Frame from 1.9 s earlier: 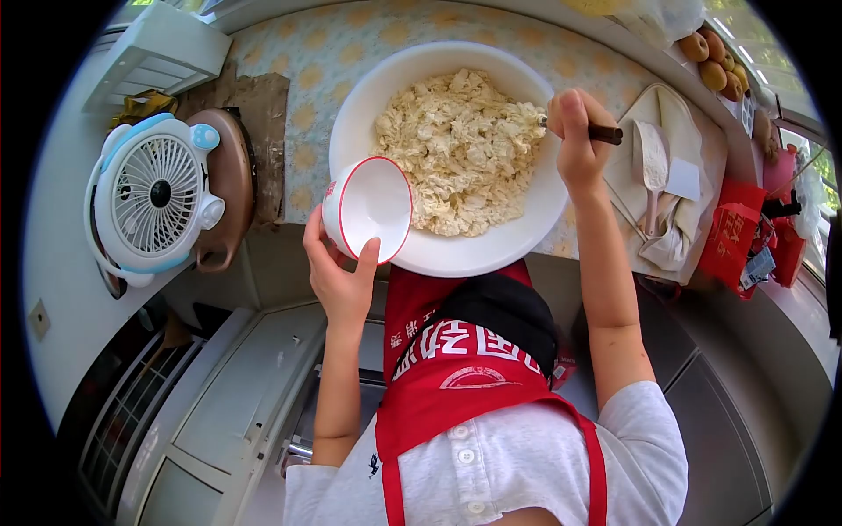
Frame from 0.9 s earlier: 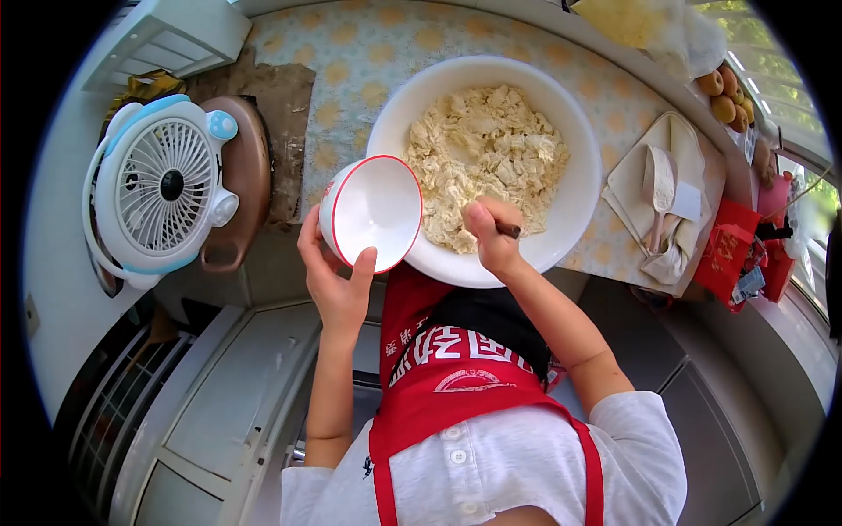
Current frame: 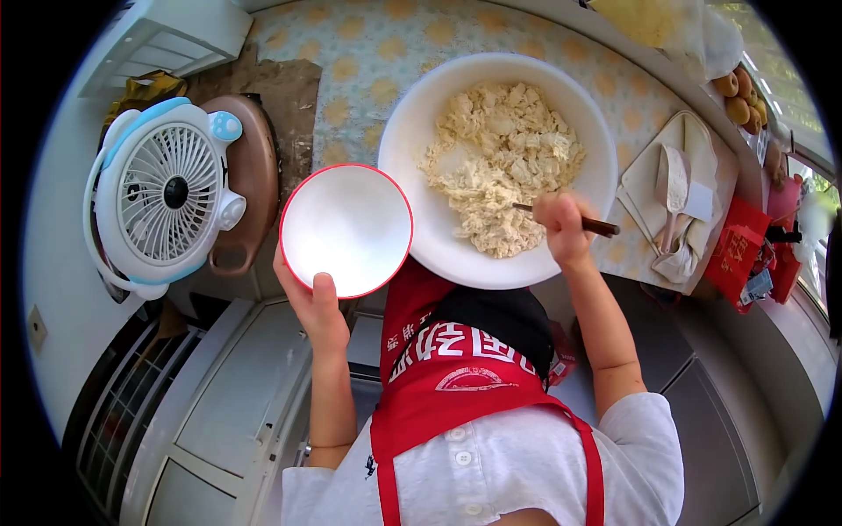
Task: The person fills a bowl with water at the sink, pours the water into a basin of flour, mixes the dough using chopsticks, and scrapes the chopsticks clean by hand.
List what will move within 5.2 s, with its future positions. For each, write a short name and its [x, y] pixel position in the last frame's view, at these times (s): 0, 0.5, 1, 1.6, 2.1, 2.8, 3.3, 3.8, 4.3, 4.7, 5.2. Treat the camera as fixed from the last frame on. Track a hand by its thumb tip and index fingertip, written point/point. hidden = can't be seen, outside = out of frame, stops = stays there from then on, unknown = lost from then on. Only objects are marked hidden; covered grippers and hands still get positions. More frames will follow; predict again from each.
small white bowl with red rim: [346, 230] [323, 239] [345, 223] [345, 223] [317, 225] [309, 256] [331, 226] [363, 207] [368, 197] [390, 202] [450, 253]
dark wooden chopstick: [568, 218] [465, 148] [533, 230] [529, 228] [488, 159] [505, 119] [639, 163] [575, 223] [634, 239] [576, 165] [586, 187]
dark wooden chopstick: [568, 222] [468, 152] [533, 234] [527, 232] [488, 163] [506, 123] [638, 169] [573, 228] [633, 243] [575, 169] [587, 191]
left hand: [317, 273]/[290, 235] [296, 278]/[276, 246] [315, 262]/[292, 227] [308, 262]/[293, 225] [283, 264]/[271, 232] [277, 302]/[260, 261] [293, 272]/[277, 227] [315, 247]/[303, 197] [322, 234]/[307, 184] [349, 238]/[329, 190] [431, 283]/[393, 235]
right hand: [554, 199]/[554, 227] [456, 121]/[461, 158] [535, 197]/[533, 226] [502, 200]/[512, 224] [484, 134]/[484, 167] [499, 93]/[496, 126] [649, 140]/[630, 168] [585, 198]/[567, 224] [642, 208]/[624, 238] [598, 139]/[582, 167] [592, 157]/[583, 184]

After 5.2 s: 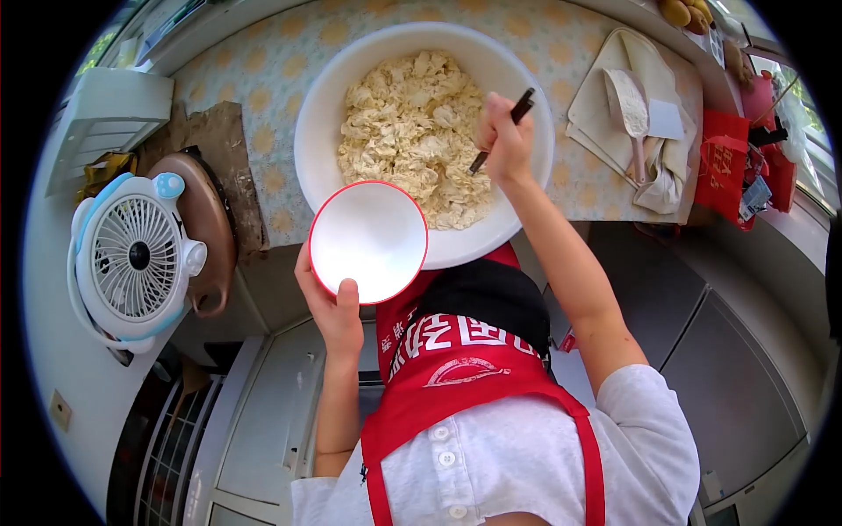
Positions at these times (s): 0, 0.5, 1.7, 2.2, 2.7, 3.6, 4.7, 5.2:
small white bowl with red rim: [367, 242] [443, 236] [334, 268] [303, 267] [294, 257] [287, 272] [237, 117] [243, 96]
dark wooden chopstick: [503, 130] [517, 87] [522, 198] [519, 169] [503, 215] [430, 281] [450, 280] [464, 253]
dark wooden chopstick: [505, 134] [518, 93] [523, 203] [520, 173] [501, 219] [434, 280] [455, 279] [468, 253]
left hand: [346, 277]/[312, 240] [450, 268]/[389, 229] [344, 303]/[282, 274] [305, 302]/[268, 281] [291, 292]/[258, 269] [273, 308]/[257, 285] [235, 139]/[239, 132] [239, 113]/[254, 108]
right hand: [498, 95]/[500, 128] [518, 45]/[520, 82] [504, 173]/[512, 203] [512, 140]/[517, 171] [478, 196]/[488, 213] [402, 290]/[431, 287] [428, 281]/[450, 286] [434, 256]/[463, 260]

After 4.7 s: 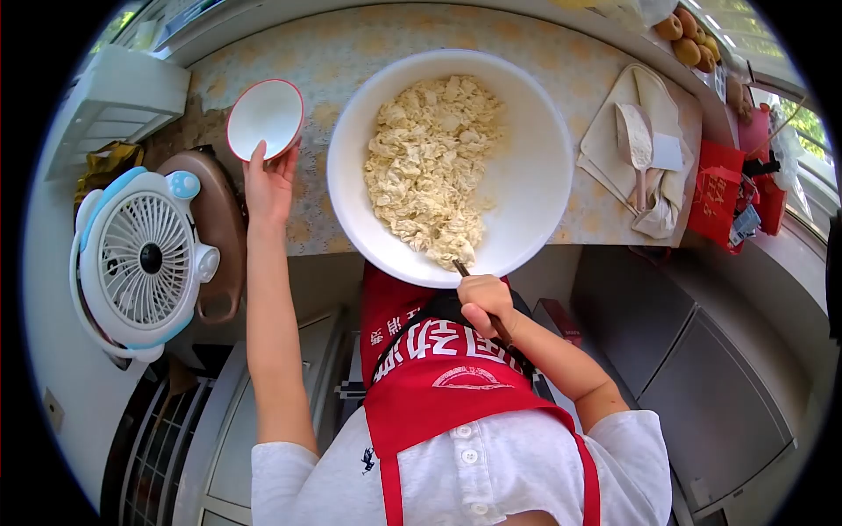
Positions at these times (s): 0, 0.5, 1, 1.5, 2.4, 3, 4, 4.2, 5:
small white bowl with red rim: [266, 121] [269, 99] stops
dark wooden chopstick: [482, 301] [493, 276] [559, 248] [426, 290] [401, 246] [511, 243] [525, 217] [426, 192] [523, 252]
dark wooden chopstick: [485, 300] [497, 276] [557, 251] [432, 289] [406, 247] [511, 248] [526, 221] [430, 194] [526, 252]
left hand: [262, 144]/[263, 136] [263, 116]/[277, 112] [352, 200]/[319, 187] [343, 200]/[327, 186] [340, 200]/[328, 189] [339, 201]/[326, 190] [343, 202]/[330, 189] [342, 202]/[329, 190] [426, 259]/[406, 230]
right hand: [462, 301]/[480, 306] [467, 279]/[491, 282] [532, 243]/[548, 249] [404, 300]/[432, 297] [369, 251]/[397, 254] [476, 223]/[493, 240] [499, 197]/[506, 222] [399, 177]/[418, 201] [504, 248]/[517, 256]

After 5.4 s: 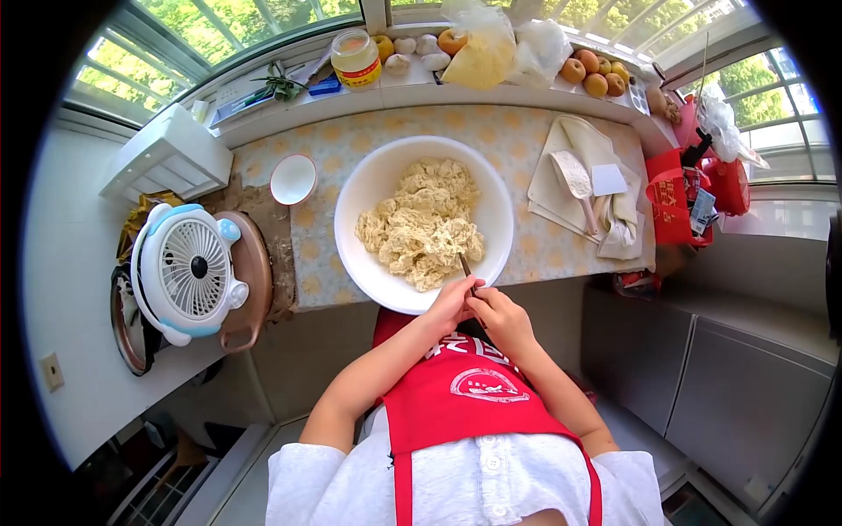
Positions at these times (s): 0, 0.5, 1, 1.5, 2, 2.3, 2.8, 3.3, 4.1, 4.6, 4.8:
dark wooden chopstick: [471, 281] [422, 281] [427, 279] [417, 274] [418, 283] [417, 285] [422, 290] [431, 289] [426, 287] [417, 274] [414, 266]
dark wooden chopstick: [475, 281] [490, 249] [488, 255] [480, 283] [483, 277] [489, 260] [481, 284] [501, 251] [497, 270] [496, 263] [433, 271]
left hand: [469, 276]/[481, 284] [423, 287]/[433, 297] [428, 287]/[420, 292] [420, 281]/[428, 289] [415, 287]/[429, 292] [416, 289]/[429, 293] [419, 285]/[433, 291] [423, 288]/[438, 292] [424, 288]/[435, 289] [415, 283]/[426, 281] [430, 269]/[439, 266]
right hand: [479, 310]/[473, 299] [500, 244]/[493, 257] [485, 241]/[484, 262] [506, 277]/[496, 296] [500, 271]/[492, 290] [505, 263]/[496, 281] [496, 277]/[491, 291] [511, 249]/[499, 265] [516, 268]/[504, 286] [505, 273]/[502, 284] [459, 324]/[457, 317]

